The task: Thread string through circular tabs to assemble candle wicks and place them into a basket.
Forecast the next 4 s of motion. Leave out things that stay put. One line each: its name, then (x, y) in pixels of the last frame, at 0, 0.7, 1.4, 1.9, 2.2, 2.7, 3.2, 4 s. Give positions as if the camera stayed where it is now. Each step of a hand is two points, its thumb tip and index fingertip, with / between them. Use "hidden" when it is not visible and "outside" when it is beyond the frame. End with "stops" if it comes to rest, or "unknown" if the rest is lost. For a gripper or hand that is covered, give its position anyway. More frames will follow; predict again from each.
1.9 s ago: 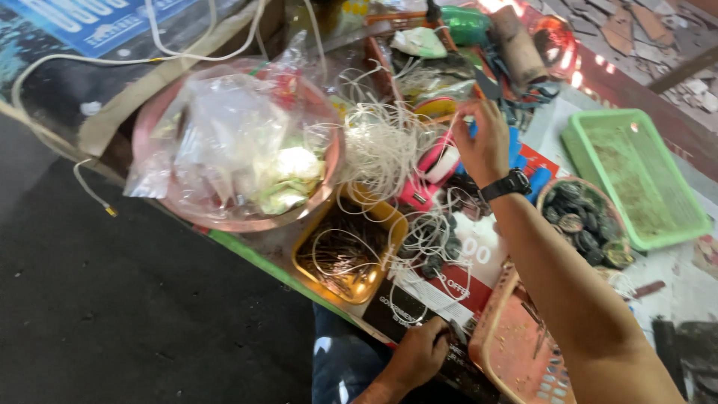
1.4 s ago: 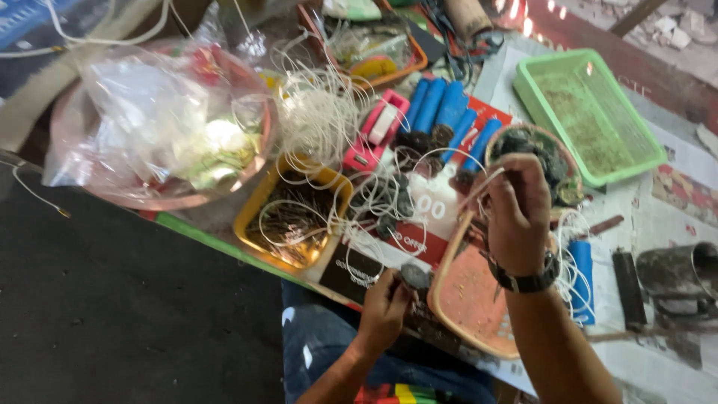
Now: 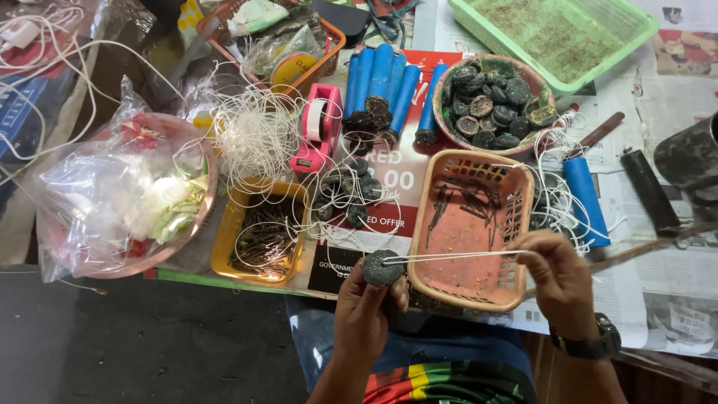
dark round tab: (383, 267) (441, 286) (449, 290) (478, 292) (511, 312) (564, 287) (543, 277) (476, 275)
white wick string: (460, 256) (484, 280) (463, 297) (489, 287) (531, 312) (591, 282) (576, 274) (505, 266)
small thin metal pin: hidden hidden hidden hidden hidden hidden (482, 234) (466, 279)
left hand: (382, 279)/(392, 276) (437, 290)/(442, 293) (446, 296)/(452, 300) (469, 312)/(475, 313) (493, 330)/(483, 331) (479, 231)/(483, 224) (467, 233)/(468, 232) (460, 285)/(453, 281)
right hand: (523, 256)/(521, 254) (509, 282)/(505, 269) (457, 302)/(455, 283) (489, 299)/(479, 281) (530, 322)/(522, 309) (580, 290)/(571, 280) (556, 285)/(556, 261) (493, 280)/(485, 256)

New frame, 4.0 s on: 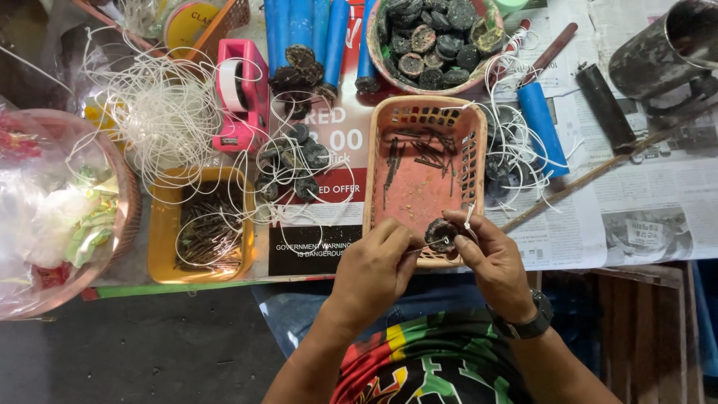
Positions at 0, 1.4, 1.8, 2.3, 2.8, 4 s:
dark round tab: (441, 235) (440, 245) (422, 256) (420, 282) (522, 215) hidden
white wick string: (469, 220) (464, 225) (475, 227) (456, 254) (548, 210) hidden
small thin metal pin: (430, 244) (436, 249) (422, 258) (421, 283) hidden hidden
left hand: (424, 251)/(417, 247) (428, 256)/(420, 223) (414, 254)/(414, 226) (410, 278)/(417, 259) (386, 265)/(391, 243) (320, 280)/(333, 281)
right hand: (459, 237)/(448, 213) (448, 245)/(442, 225) (488, 215)/(470, 209) (468, 221)/(444, 231) (542, 214)/(543, 210) (460, 60)/(470, 67)

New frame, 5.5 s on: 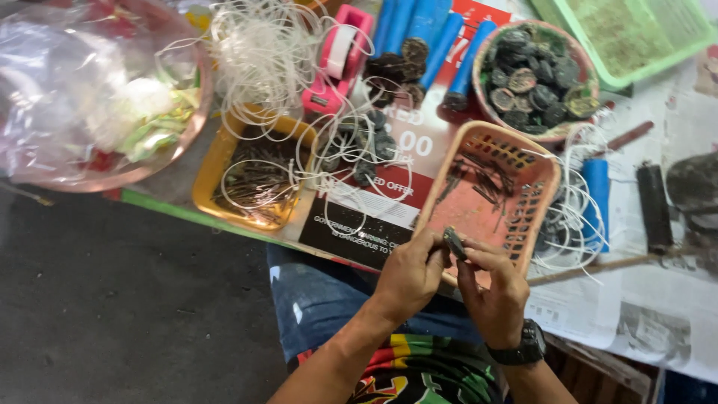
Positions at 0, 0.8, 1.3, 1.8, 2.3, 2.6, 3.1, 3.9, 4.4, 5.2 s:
dark round tab: (454, 244) (381, 245) (379, 238) (383, 243) (380, 237) (425, 251) (438, 270) (406, 253) (411, 254) (440, 262)
white wick string: hidden hidden (306, 42) (309, 31) (451, 127) (450, 213) (462, 227) (464, 230) (462, 252) (467, 277)
left hand: (443, 252)/(447, 248) (377, 248)/(371, 254) (375, 245)/(363, 252) (379, 247)/(367, 254) (372, 247)/(370, 250) (412, 257)/(415, 260) (431, 272)/(431, 278) (404, 261)/(402, 268) (407, 259)/(407, 267) (429, 272)/(435, 276)
right hand: (462, 261)/(469, 256) (370, 116)/(369, 115) (317, 52)/(319, 48) (318, 15)/(321, 23) (466, 97)/(468, 102) (485, 176)/(488, 179) (488, 188)/(493, 188) (543, 201)/(546, 186) (527, 226)/(519, 215) (450, 263)/(448, 249)

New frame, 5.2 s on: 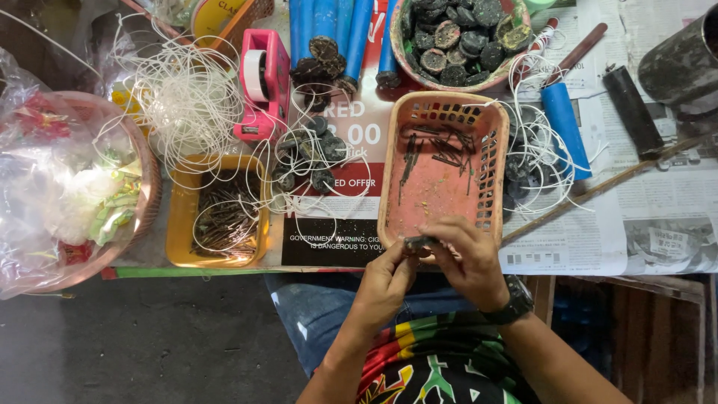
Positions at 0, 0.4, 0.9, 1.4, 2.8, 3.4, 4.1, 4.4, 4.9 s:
dark round tab: (422, 244) (473, 211) (475, 215) (474, 213) (474, 211) (467, 214) (471, 210) (462, 210) (461, 216)
white wick string: (451, 250) hidden hidden hidden (501, 215) (496, 211) (496, 213) (489, 216) (493, 220)
black-handled threading hook: hidden hidden (380, 174) (383, 179) (419, 188) (427, 226) hidden hidden hidden
small thin metal pin: hidden hidden hidden hidden (443, 175) (455, 217) stops
left hand: (416, 256)/(424, 258) (412, 220)/(410, 213) (424, 162)/(418, 161) (433, 166)/(432, 161) (444, 186)/(458, 159) (455, 217)/(448, 215) (458, 219)/(443, 224) (461, 217)/(441, 222) (463, 228)/(448, 218)
right hand: (431, 242)/(422, 229) (488, 213)/(479, 202) (490, 218)/(481, 207) (489, 218)/(479, 206) (488, 212)/(480, 198) (481, 209)/(472, 192) (480, 214)/(474, 188) (476, 219)/(470, 192) (476, 217)/(466, 198)

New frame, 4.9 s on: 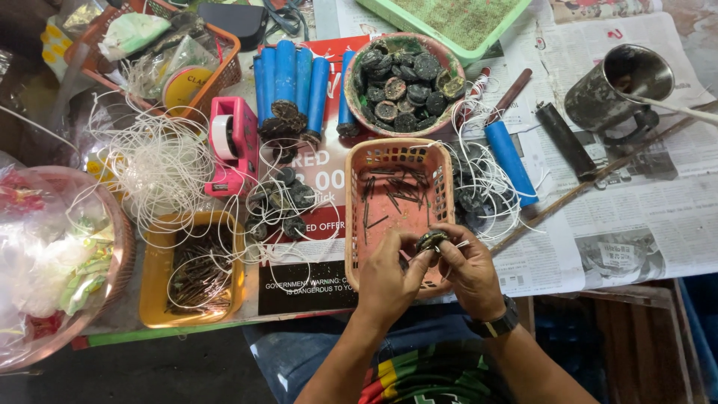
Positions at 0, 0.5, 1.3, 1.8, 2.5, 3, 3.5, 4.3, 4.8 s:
dark round tab: (431, 244) (416, 275) (502, 172) hidden hidden hidden hidden hidden hidden
white wick string: (460, 245) (478, 221) (508, 182) hidden hidden hidden hidden hidden hidden
dark round tab: hidden hidden hidden hidden (409, 128) (393, 263) (388, 269) (385, 275) (365, 298)
small thin metal pin: (430, 246) (416, 275) hidden hidden hidden hidden hidden hidden hidden
left hand: (432, 254)/(418, 246) (402, 276)/(408, 278) (340, 284)/(347, 282) (343, 283)/(345, 289) (335, 287)/(338, 300) (348, 285)/(356, 291) (372, 283)/(378, 282) (372, 289)/(373, 291) (360, 313)/(358, 303)
right hand: (444, 243)/(434, 226) (452, 237)/(425, 237) (517, 186)/(511, 184) (490, 166)/(498, 157) (416, 129)/(422, 117) (408, 275)/(395, 244) (401, 276)/(386, 253) (399, 274)/(389, 261) (381, 290)/(368, 280)

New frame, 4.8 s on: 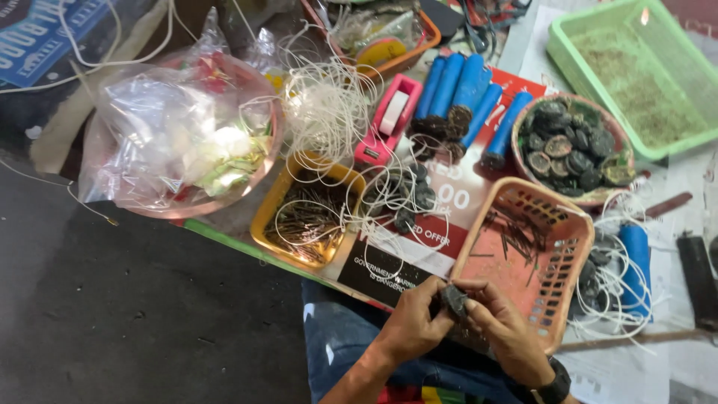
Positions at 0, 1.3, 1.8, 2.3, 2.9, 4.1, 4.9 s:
dark round tab: (454, 300) hidden hidden (439, 301) (468, 314) (488, 321) (486, 314)
white wick string: hidden hidden (320, 77) (424, 29) (542, 302) (542, 315) (529, 319)
right hand: (469, 301)/(455, 286) (351, 66)/(344, 62) (335, 92)/(333, 90) (455, 5)/(457, 8) (589, 276)/(591, 273) (633, 295)/(630, 295) (538, 329)/(553, 311)

